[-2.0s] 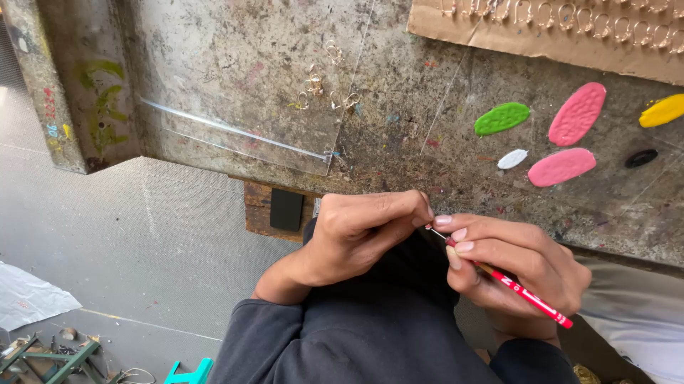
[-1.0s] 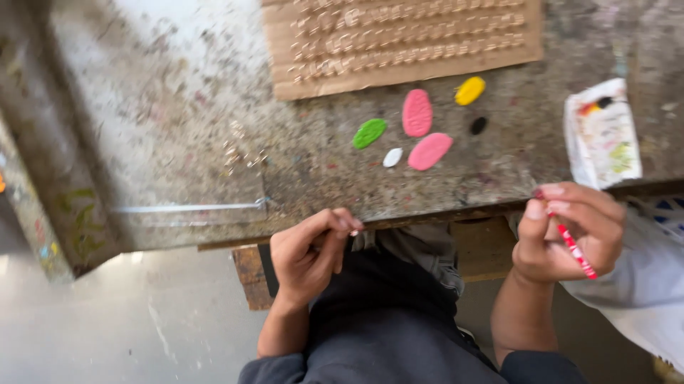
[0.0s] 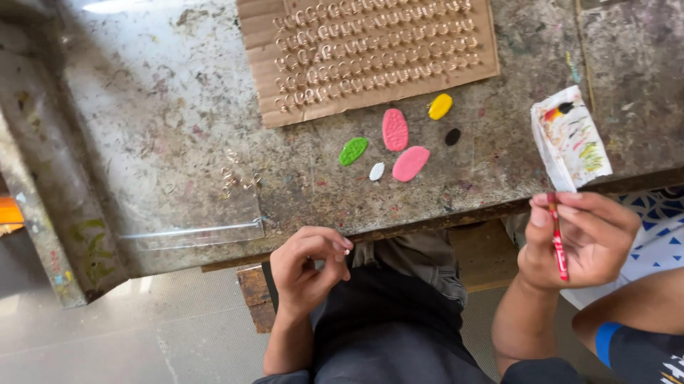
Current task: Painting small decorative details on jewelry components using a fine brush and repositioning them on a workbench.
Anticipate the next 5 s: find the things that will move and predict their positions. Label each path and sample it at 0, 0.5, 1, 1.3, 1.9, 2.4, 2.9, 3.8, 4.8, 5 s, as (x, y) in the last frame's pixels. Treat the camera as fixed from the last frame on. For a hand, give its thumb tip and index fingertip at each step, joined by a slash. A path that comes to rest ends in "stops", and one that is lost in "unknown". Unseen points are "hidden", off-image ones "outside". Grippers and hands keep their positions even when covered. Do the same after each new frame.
red fine-tipped brush: (558, 238) (517, 126) (503, 115) (502, 115) (506, 119) (398, 250) (389, 252) stops
small gold earring: (347, 251) (341, 238) (342, 236) (342, 235) stops
left hand: (336, 245)/(334, 259) (332, 235)/(329, 239) (333, 234)/(329, 235) (334, 233)/(329, 234) (330, 232)/(326, 233) stops
right hand: (547, 206)/(568, 210) (472, 107)/(485, 112) (459, 103)/(468, 108) (459, 102)/(466, 107) (462, 104)/(474, 109) (358, 240)/(367, 241) (354, 243)/(359, 241) stops

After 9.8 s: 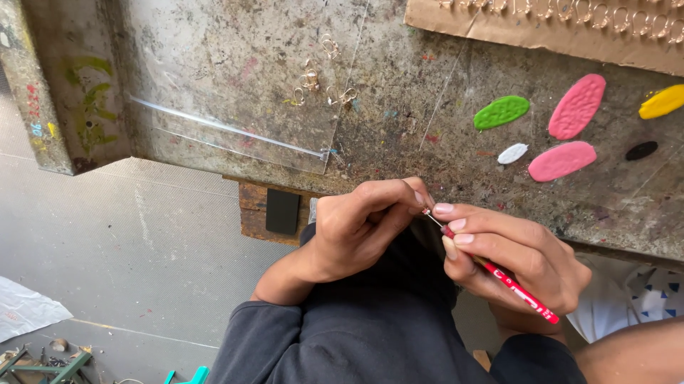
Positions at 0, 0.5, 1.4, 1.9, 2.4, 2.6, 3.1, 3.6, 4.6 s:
red fine-tipped brush: (496, 271) (501, 273) outside outside outside outside (527, 253) (519, 250) (523, 248)
right hand: (449, 242)/(462, 241) (450, 244)/(472, 246) outside outside outside outside (465, 217)/(472, 232) (457, 212)/(465, 226) (460, 215)/(479, 224)

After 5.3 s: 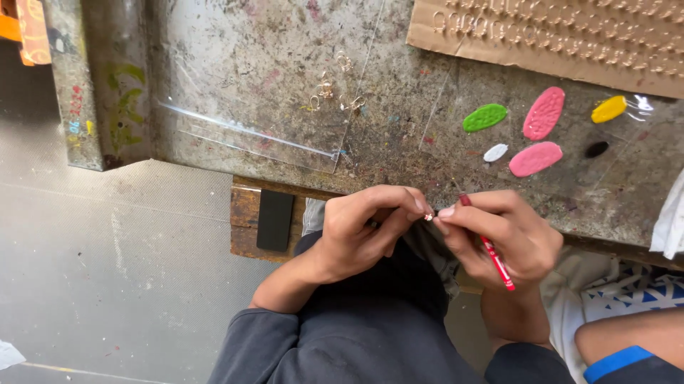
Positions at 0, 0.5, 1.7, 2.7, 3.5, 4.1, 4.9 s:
red fine-tipped brush: (487, 244) (485, 253) (513, 273) (570, 253) (568, 254) (566, 254) (628, 280)
small gold earring: (429, 217) (435, 235) (481, 263) outside outside hidden hidden
left hand: (411, 210)/(415, 209) (429, 227)/(431, 227) (490, 262)/(497, 260) outside outside outside (357, 114)/(365, 115)
right hand: (440, 216)/(445, 213) (439, 228)/(441, 228) (471, 255)/(479, 247) (554, 225)/(557, 223) (552, 227)/(556, 225) (551, 227)/(558, 226) (629, 242)/(638, 252)

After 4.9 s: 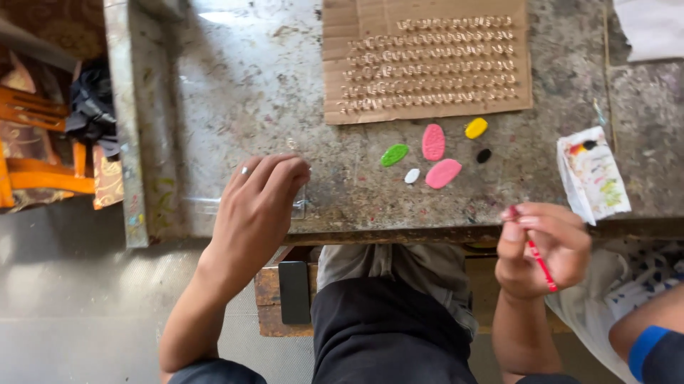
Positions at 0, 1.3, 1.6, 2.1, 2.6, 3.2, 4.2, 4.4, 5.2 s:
red fine-tipped brush: (533, 249) (503, 200) (479, 185) (476, 183) (475, 182) (507, 203) (443, 239) (443, 237) (488, 200)
small gold earring: hidden (391, 235) (391, 230) (393, 227) (392, 228) (388, 223) stops
left hand: (296, 175)/(303, 175) (385, 234)/(387, 238) (386, 230)/(386, 230) (388, 225)/(387, 225) (387, 227)/(387, 226) (381, 223)/(381, 223) (383, 225)/(381, 222) (383, 224)/(381, 221) (381, 220)/(381, 222)
right hand: (520, 219)/(532, 226) (477, 180)/(487, 185) (457, 164)/(464, 171) (453, 163)/(460, 168) (451, 164)/(461, 171) (480, 190)/(502, 192) (406, 227)/(416, 228) (406, 226)/(416, 226) (454, 172)/(469, 179)

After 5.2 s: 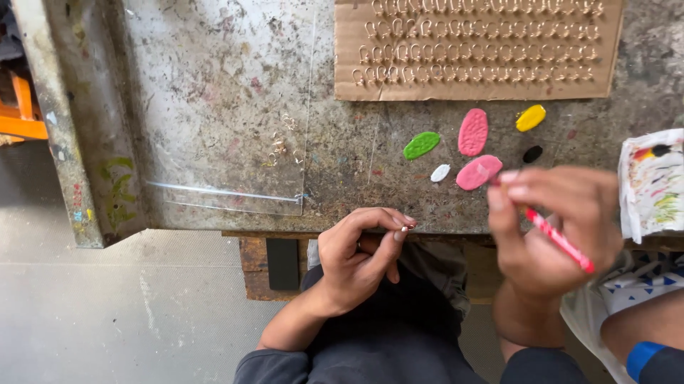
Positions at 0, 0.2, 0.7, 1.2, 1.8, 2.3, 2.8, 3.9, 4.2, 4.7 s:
red fine-tipped brush: (541, 223) (529, 190) (523, 188) (482, 254) (475, 253) stops
right hand: (499, 180)/(518, 191) (489, 153)/(506, 165) (480, 154)/(497, 162) (433, 232)/(448, 237) (427, 229)/(435, 236) (427, 230)/(438, 235) (429, 228)/(437, 233) (429, 235)/(437, 239) stops

